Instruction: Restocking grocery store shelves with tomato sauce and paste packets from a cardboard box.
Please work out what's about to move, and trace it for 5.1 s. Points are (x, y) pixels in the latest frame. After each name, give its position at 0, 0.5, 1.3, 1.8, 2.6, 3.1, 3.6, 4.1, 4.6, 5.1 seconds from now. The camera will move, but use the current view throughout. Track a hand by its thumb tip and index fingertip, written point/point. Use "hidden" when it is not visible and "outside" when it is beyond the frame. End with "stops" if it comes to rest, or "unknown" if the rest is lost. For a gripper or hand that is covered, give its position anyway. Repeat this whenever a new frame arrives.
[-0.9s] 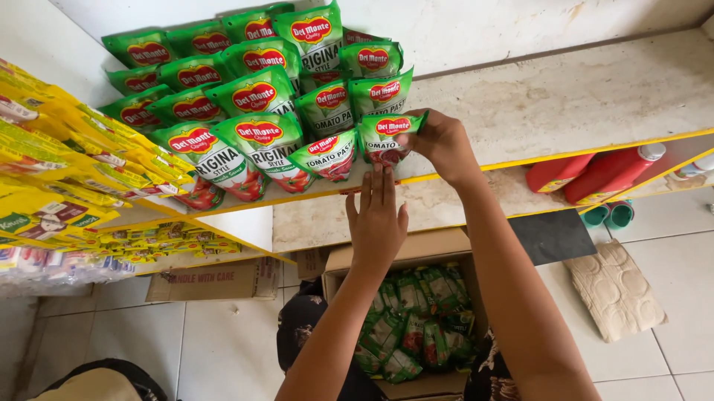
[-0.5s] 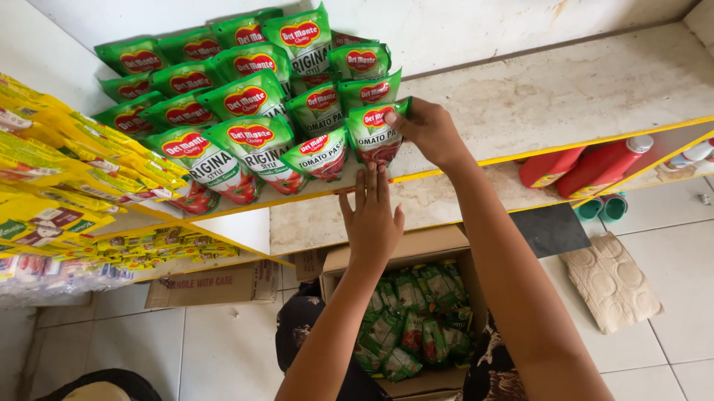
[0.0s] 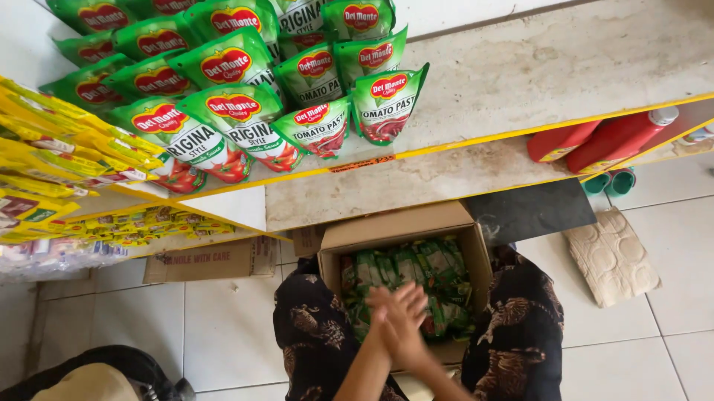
green Del Monte tomato paste pouch: hidden hidden hidden hidden (421, 315) (396, 286) (371, 291) (375, 302) (386, 293) (380, 299)
left hand: (386, 285)/(406, 282) (389, 302)/(401, 305) (404, 333)/(402, 335) (399, 336)/(396, 337) (403, 326)/(390, 307) (403, 311)/(383, 268) (382, 295)/(370, 295) (378, 297)/(374, 308) (377, 284)/(382, 292) (380, 284)/(400, 274)
right hand: (403, 300)/(387, 296) (410, 316)/(418, 308) (430, 291)/(451, 279) (422, 329)/(442, 299) (430, 306)/(433, 297) (408, 281)/(412, 271) (424, 315)/(429, 302) (409, 311)/(408, 300) (405, 310)/(405, 308) (439, 293)/(449, 286)

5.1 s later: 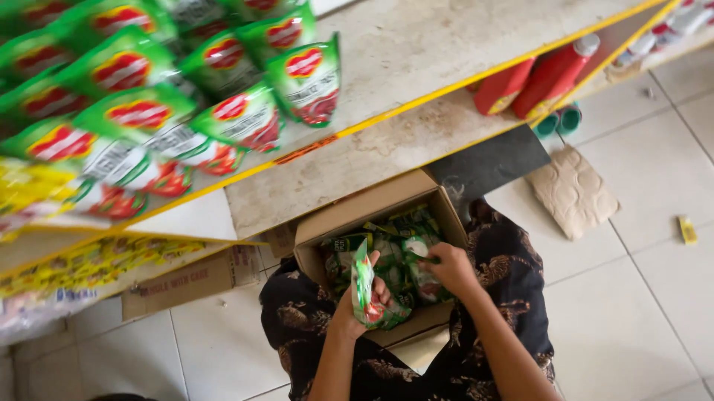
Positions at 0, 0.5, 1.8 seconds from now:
green Del Monte tomato paste pouch: (364, 285) (356, 328) (421, 354)
green Del Monte tomato paste pouch: (422, 267) outside (473, 332)
green Del Monte tomato paste pouch: hidden (410, 378) (388, 338)
left hand: (360, 271)/(379, 256) (322, 324)/(372, 291) (383, 356)/(411, 333)
right hand: (420, 265)/(429, 257) (448, 356)/(440, 348) (499, 334)/(461, 302)

